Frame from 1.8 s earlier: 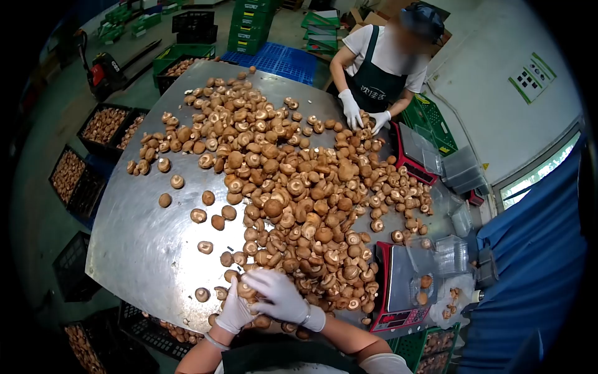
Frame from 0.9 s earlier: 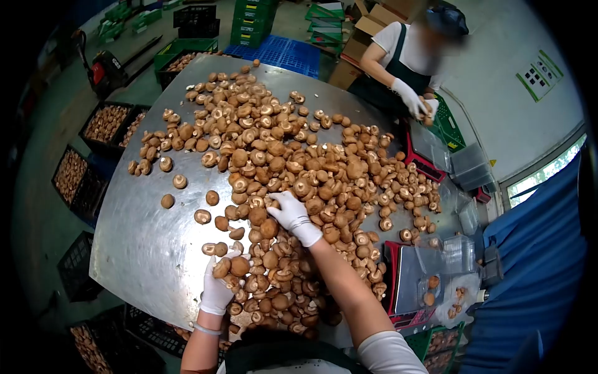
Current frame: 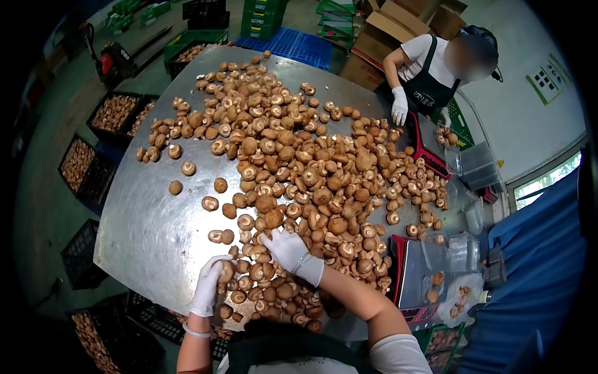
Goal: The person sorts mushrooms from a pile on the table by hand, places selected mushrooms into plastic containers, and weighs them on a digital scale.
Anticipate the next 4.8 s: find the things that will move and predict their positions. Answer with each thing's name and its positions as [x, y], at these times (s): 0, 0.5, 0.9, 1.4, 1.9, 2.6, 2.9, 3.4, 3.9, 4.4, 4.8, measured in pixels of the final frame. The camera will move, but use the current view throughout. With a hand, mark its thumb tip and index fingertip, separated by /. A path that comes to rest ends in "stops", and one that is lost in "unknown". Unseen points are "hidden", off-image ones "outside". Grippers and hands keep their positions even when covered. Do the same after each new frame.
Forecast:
handful of brown mushrooms: [225, 272] [229, 271] [303, 276] [445, 279] [440, 286] stops
small handful of brown mushrooms: hidden [272, 250] [365, 281] [459, 285] [453, 285] [445, 284] stops
left hand: [222, 264]/[232, 260] [216, 258]/[241, 255] [298, 264]/[319, 258] [454, 279]/[453, 267] [347, 299]/[344, 290] [250, 285]/[248, 269] [276, 282]/[274, 261] [278, 276]/[273, 255] [251, 263]/[240, 245] [280, 259]/[278, 235] [249, 256]/[273, 256]
right hand: [271, 252]/[264, 235] [273, 261]/[262, 244] [385, 269]/[365, 264] [463, 281]/[465, 271] [440, 276]/[443, 266] [289, 287]/[293, 271] [293, 299]/[298, 273] [288, 286]/[294, 263] [307, 290]/[307, 283] [319, 247]/[324, 230] [291, 269]/[287, 255]

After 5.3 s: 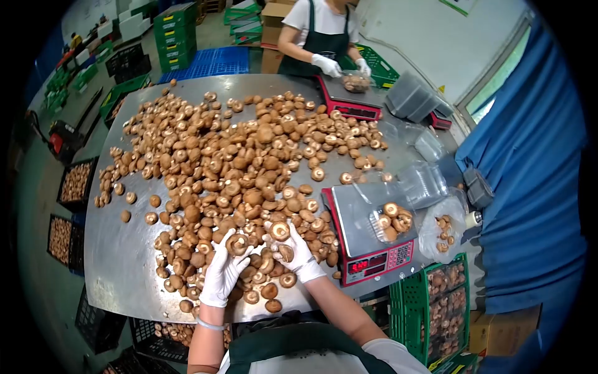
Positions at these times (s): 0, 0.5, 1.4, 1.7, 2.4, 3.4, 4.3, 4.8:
brown mushroom: [237, 245] [392, 223] [374, 247] [366, 278] hidden hidden hidden hidden
pair of brown mushrooms: [282, 240] [424, 215] [390, 224] stops
left hand: [223, 247]/[232, 231] [394, 233]/[388, 214] [368, 240]/[373, 238] [361, 261]/[363, 251] [216, 285]/[203, 277] [168, 308]/[155, 303] [280, 253]/[277, 239] [373, 249]/[373, 236]
right hand: [292, 223]/[266, 225] [419, 223]/[425, 207] [391, 209]/[395, 205] [380, 247]/[383, 234] [281, 246]/[278, 234] [230, 240]/[224, 224] [391, 211]/[397, 195] [419, 191]/[418, 181]

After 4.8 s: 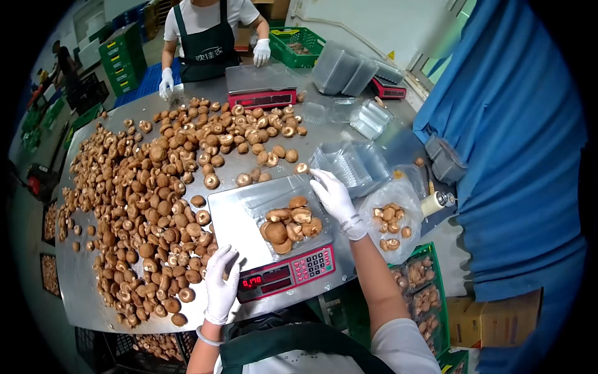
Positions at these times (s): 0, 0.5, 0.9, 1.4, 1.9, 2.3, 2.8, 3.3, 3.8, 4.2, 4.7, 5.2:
clear plastic clamshell container: [287, 215] [290, 227] [284, 223] [421, 314] hidden hidden hidden hidden hidden hidden hidden hidden
clear plastic clamshell container: hidden hidden hidden hidden hidden [346, 167] [364, 141] [251, 227] [248, 231] stops
handful of brown mushrooms: [288, 227] [288, 227] [297, 224] [437, 313] hidden hidden hidden hidden hidden hidden hidden hidden
small handful of brown mushrooms: [301, 221] [301, 221] [300, 222] [433, 313] hidden hidden hidden hidden hidden hidden hidden hidden
brown mushroom: hidden hidden hidden hidden hidden hidden hidden hidden [116, 285] [127, 288] [97, 325] hidden
brown mushroom: hidden hidden hidden hidden hidden hidden hidden hidden [140, 259] [153, 288] [208, 273] [290, 244]
left hand: [237, 269]/[234, 254] [258, 263]/[260, 254] [259, 258]/[256, 256] [344, 272]/[347, 266] [325, 276]/[329, 269] [242, 309]/[243, 299] [231, 311]/[233, 304] [154, 263]/[134, 255] [106, 287]/[113, 273] [117, 287]/[123, 279] [95, 334]/[95, 333] [161, 292]/[153, 282]
right hand: [312, 184]/[314, 171] [326, 210]/[324, 197] [322, 235]/[320, 241] [455, 314]/[451, 314] [423, 238]/[423, 236] [332, 184]/[336, 187] [351, 187]/[356, 192] [212, 256]/[207, 244] [138, 268]/[132, 251] [139, 279]/[138, 279] [265, 220]/[264, 215] [170, 272]/[169, 265]

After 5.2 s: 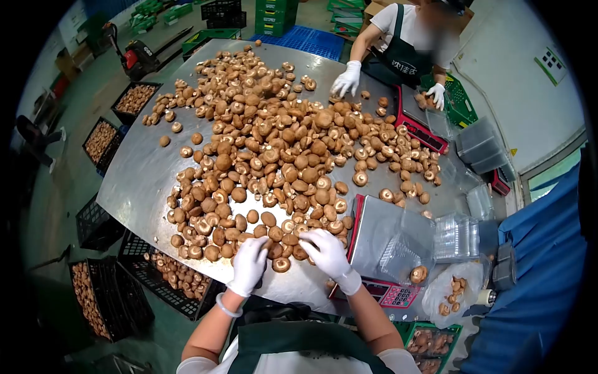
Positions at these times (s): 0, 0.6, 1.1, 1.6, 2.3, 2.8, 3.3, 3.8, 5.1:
brown mushroom: hidden [220, 253] [220, 238] hidden hidden hidden hidden hidden hidden
few brown mushrooms: hidden [249, 239] [240, 239] [412, 247] [404, 267] stops
left hand: [267, 251]/[266, 239] [208, 255]/[213, 244] [215, 243]/[216, 226] [197, 227]/[200, 220] [200, 227]/[197, 215] [194, 231]/[187, 212] [210, 271]/[199, 240] [201, 227]/[178, 203] [209, 230]/[204, 210]
right hand: [302, 244]/[303, 235] [249, 245]/[249, 231] [235, 239]/[233, 221] [396, 246]/[423, 229] [307, 196]/[335, 175] [255, 198]/[278, 179] [273, 286]/[283, 253] [216, 256]/[211, 225] [270, 222]/[266, 208]

